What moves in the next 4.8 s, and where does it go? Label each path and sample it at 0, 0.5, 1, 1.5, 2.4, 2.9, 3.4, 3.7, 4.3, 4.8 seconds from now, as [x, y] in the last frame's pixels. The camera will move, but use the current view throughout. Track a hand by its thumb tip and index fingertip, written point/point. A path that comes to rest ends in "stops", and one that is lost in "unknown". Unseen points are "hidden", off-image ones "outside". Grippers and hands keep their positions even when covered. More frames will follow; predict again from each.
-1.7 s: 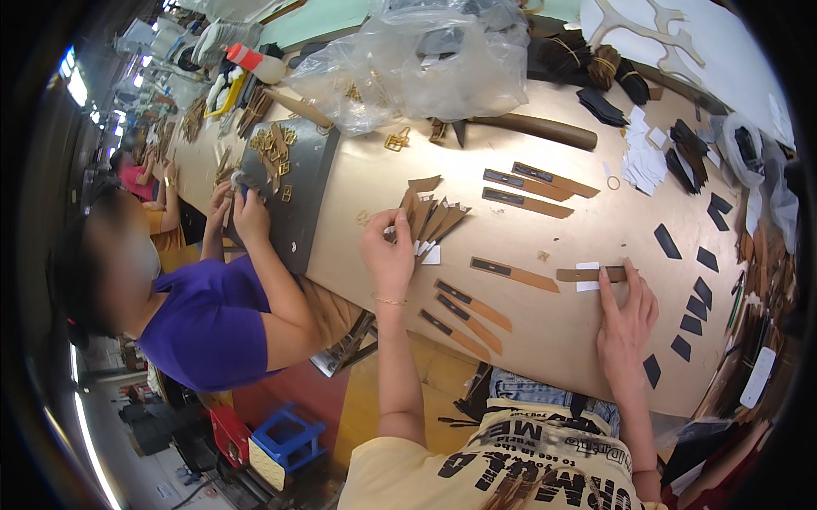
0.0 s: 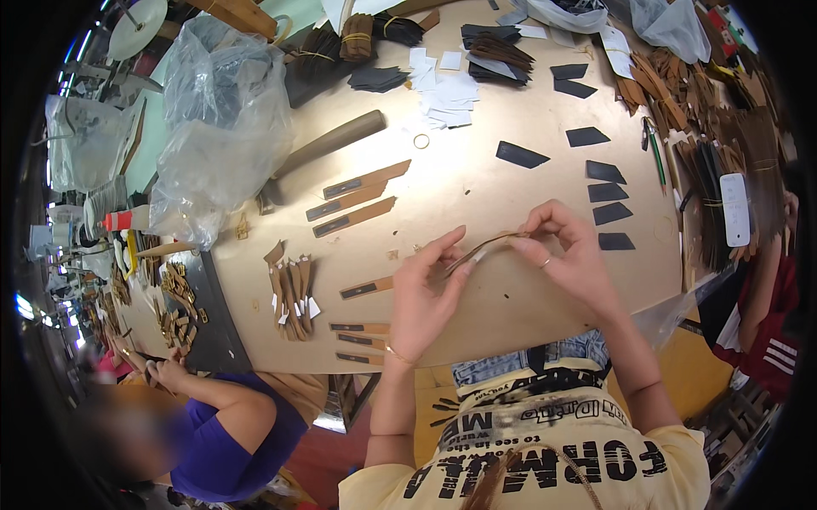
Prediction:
brown leather strip with black backing: [490, 241] [518, 264] [544, 293] [547, 295] [546, 292] [548, 277] [544, 273] [542, 274] [524, 260] [501, 239]
white paper square: [480, 255] [490, 272] [512, 292] [513, 295] [486, 277] [490, 278] [508, 294] [509, 295] [472, 274] [463, 260]
left hand: [468, 267]/[460, 233] [500, 283]/[499, 266] [511, 298]/[514, 296] [515, 305]/[524, 296] [483, 292]/[484, 286] [486, 276]/[492, 255] [512, 279]/[523, 279] [511, 278]/[521, 281] [487, 258]/[491, 252] [479, 254]/[469, 236]
right hand: [516, 245]/[526, 232] [540, 263]/[536, 219] [554, 304]/[554, 293] [558, 312]/[561, 296] [565, 294]/[562, 290] [564, 290]/[568, 264] [556, 292]/[551, 262] [557, 285]/[550, 260] [538, 258]/[531, 231] [532, 235]/[538, 208]

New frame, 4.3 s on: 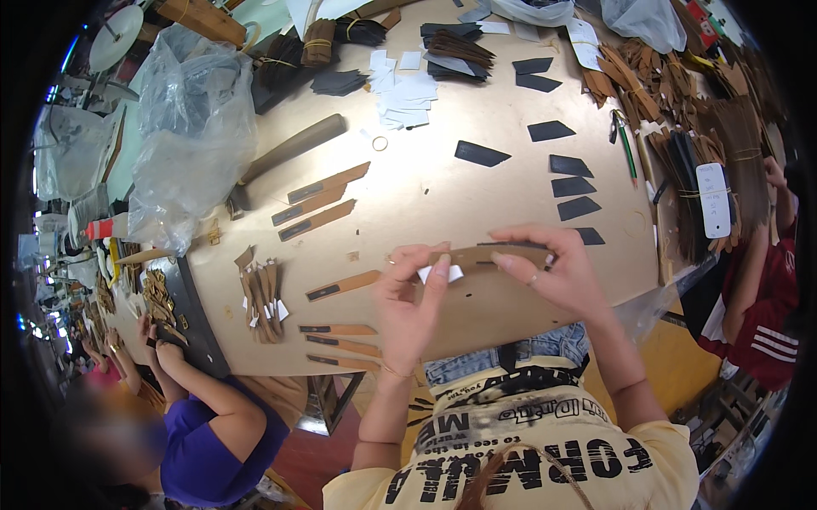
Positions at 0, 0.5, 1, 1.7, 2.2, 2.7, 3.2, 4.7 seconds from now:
brown leather strip with black backing: [485, 258] [463, 237] [461, 237] [487, 222] [486, 226] [495, 219] [467, 229] [272, 281]
white paper square: [440, 273] [427, 259] [428, 251] [452, 247] [457, 251] [473, 232] [472, 229] [279, 307]
left hand: [446, 257]/[450, 250] [442, 253]/[431, 235] [444, 248]/[437, 238] [456, 244]/[456, 221] [470, 236]/[469, 227] [456, 239]/[442, 192] [465, 237]/[439, 194] [288, 275]/[272, 256]
right hand: [499, 255]/[492, 228] [495, 232]/[500, 205] [477, 253]/[478, 229] [490, 222]/[492, 223] [497, 226]/[496, 226] [501, 222]/[504, 230] [496, 255]/[485, 236] [361, 291]/[360, 285]

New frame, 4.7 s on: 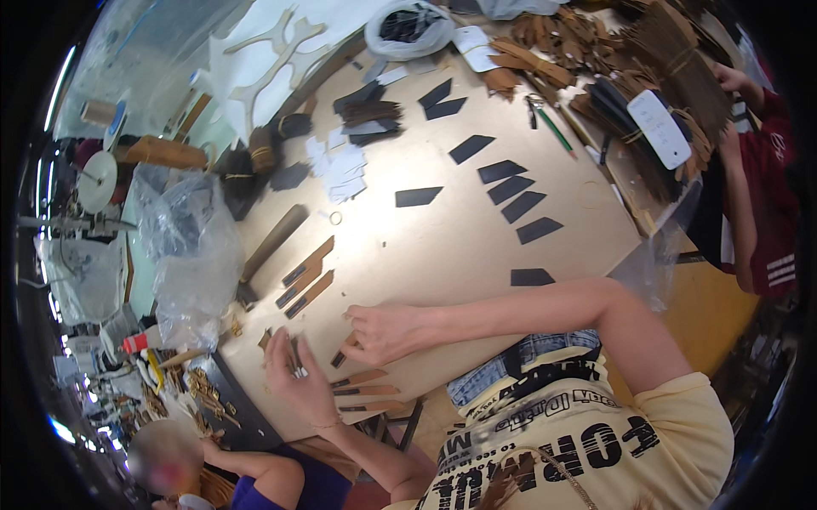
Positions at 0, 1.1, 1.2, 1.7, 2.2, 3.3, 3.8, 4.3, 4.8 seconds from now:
tan leather strip: [350, 347] [531, 302] [529, 301] [491, 203] [455, 148] [438, 143] [436, 145] [436, 144] [446, 141]
left hand: [300, 345]/[283, 333] [507, 309]/[506, 292] unknown
right hand: [365, 343]/[362, 338] [569, 288]/[547, 249] [559, 300]/[542, 257] [515, 191]/[510, 167] [478, 140]/[471, 118] [461, 135]/[456, 111] [459, 136]/[457, 110] [456, 136]/[459, 110] [476, 124]/[473, 98]

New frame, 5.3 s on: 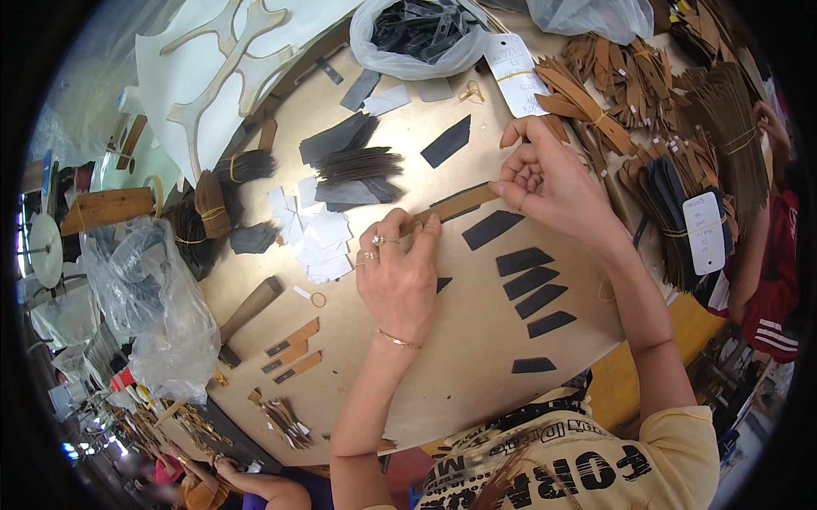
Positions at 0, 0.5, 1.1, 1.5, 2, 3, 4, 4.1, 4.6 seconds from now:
tan leather strip: [457, 204] [449, 206] [428, 211] [444, 185] [456, 176] [458, 171] [439, 200] [439, 199] [430, 199]
black angled patch: [460, 195] [456, 200] [459, 198] [460, 197] [462, 195] [456, 211] hidden hidden hidden
white paper square: hidden hidden hidden hidden hidden [333, 197] [441, 212] [442, 211] [432, 190]
left hand: [425, 232]/[432, 221] [423, 230]/[432, 217] [408, 216]/[402, 202] [433, 195]/[428, 190] [447, 196]/[437, 192] [338, 216]/[332, 209] [410, 223]/[422, 205] [410, 222]/[424, 207] [416, 213]/[425, 204]
right hand: [497, 186]/[503, 149] [503, 215]/[478, 191] [442, 224]/[427, 190] [445, 204]/[443, 176] [465, 179]/[454, 128] [464, 184]/[451, 131] [462, 206]/[435, 149] [464, 213]/[432, 160] [453, 213]/[436, 201]

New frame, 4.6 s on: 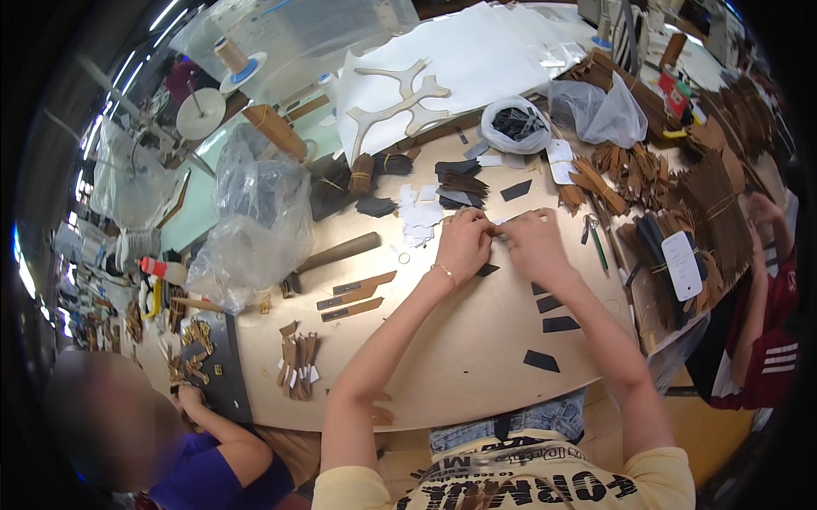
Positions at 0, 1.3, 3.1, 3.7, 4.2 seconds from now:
tan leather strip: [497, 229] [304, 369] hidden hidden hidden
tan leather strip: [359, 394] [359, 394] [495, 243] stops
white paper square: [499, 223] [314, 370] hidden hidden hidden
left hand: [485, 235]/[492, 234] [330, 383]/[323, 372] [479, 256]/[478, 248] [469, 261]/[479, 249] [473, 259]/[485, 245]
right hand: [508, 241]/[500, 232] [496, 283]/[490, 269] [512, 240]/[513, 236] [502, 240]/[506, 234] [504, 239]/[510, 234]

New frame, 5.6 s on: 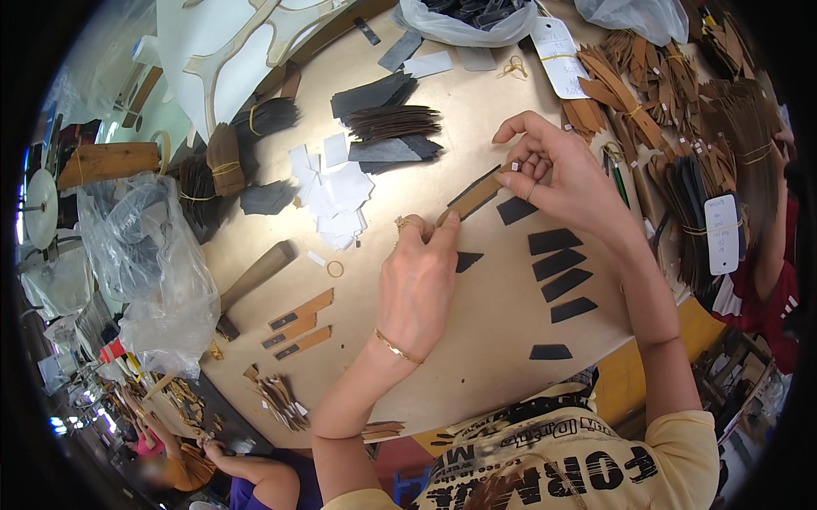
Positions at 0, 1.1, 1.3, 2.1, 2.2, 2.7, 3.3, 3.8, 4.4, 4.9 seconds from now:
tan leather strip: [472, 198] [475, 190] [471, 191] [461, 193] [461, 192] [465, 181] [463, 179] [461, 183] stops
white paper square: hidden hidden hidden hidden hidden hidden [355, 181] [433, 214] [457, 195] [459, 197]
left hand: [442, 246]/[452, 217] [439, 239]/[450, 215] [436, 233]/[445, 211] [456, 203]/[448, 198] [456, 203]/[448, 201] [457, 196]/[447, 201] [356, 196]/[344, 182] [406, 216]/[419, 207] [432, 199]/[448, 182] [420, 212]/[444, 193]
right hand: [504, 179]/[501, 145] [521, 203]/[513, 181] [516, 197]/[499, 171] [474, 184]/[469, 173] [474, 183]/[470, 173] [477, 163]/[471, 152] [469, 171]/[466, 155] [465, 172]/[463, 146] [471, 184]/[469, 149] [469, 183]/[470, 146]

